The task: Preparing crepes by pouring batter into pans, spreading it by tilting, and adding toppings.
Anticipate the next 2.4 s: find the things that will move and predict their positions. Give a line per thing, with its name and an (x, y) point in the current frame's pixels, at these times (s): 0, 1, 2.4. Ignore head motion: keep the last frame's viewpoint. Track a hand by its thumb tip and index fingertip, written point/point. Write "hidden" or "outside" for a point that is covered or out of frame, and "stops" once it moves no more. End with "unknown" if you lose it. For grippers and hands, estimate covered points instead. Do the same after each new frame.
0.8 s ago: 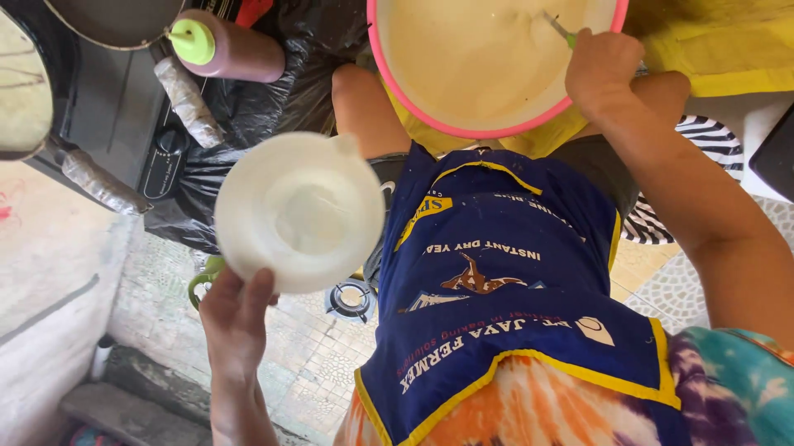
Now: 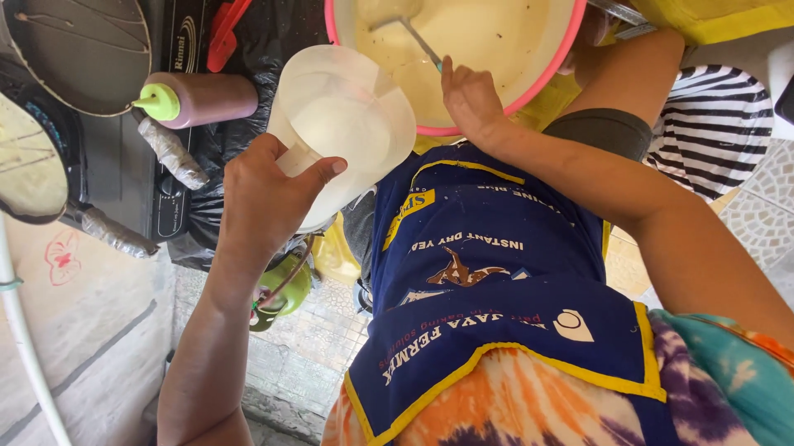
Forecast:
translucent plastic measuring jug: (340, 130) (344, 136) (279, 191)
metal ladle with green handle: (419, 41) (443, 47) (498, 79)
left hand: (337, 167)/(296, 166) (346, 160)/(300, 170) (234, 260)/(239, 251)
right hand: (461, 85)/(450, 56) (488, 89)/(478, 59) (531, 124)/(525, 96)

